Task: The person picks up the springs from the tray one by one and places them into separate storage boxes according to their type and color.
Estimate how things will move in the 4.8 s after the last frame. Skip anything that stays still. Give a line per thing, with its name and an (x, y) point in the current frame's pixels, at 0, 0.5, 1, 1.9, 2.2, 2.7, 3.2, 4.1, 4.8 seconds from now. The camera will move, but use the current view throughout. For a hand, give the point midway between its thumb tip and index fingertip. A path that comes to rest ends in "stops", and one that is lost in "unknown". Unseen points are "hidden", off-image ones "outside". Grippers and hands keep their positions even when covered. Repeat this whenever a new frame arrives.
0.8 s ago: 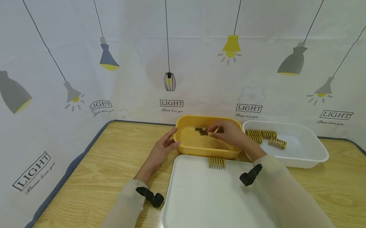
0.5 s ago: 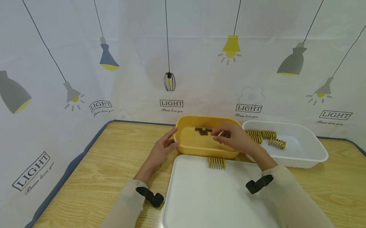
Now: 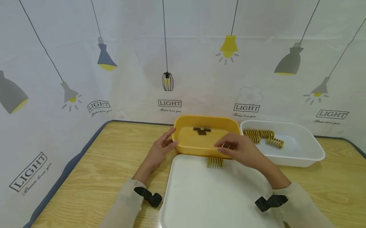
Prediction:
large yellow coil spring: (215, 162) (215, 162) (215, 164) (215, 170) (216, 172) (216, 174) (217, 176) (222, 168) (239, 154)
right hand: (215, 148) (214, 161) (214, 163) (215, 167) (214, 170) (214, 173) (215, 174) (221, 167) (235, 154)

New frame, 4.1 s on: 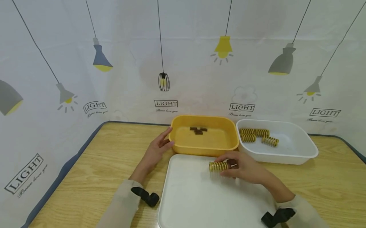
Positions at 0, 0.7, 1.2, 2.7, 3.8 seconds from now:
large yellow coil spring: (218, 167) (235, 153) (249, 143) (260, 141) (258, 146)
right hand: (217, 166) (231, 153) (246, 143) (255, 142) (253, 145)

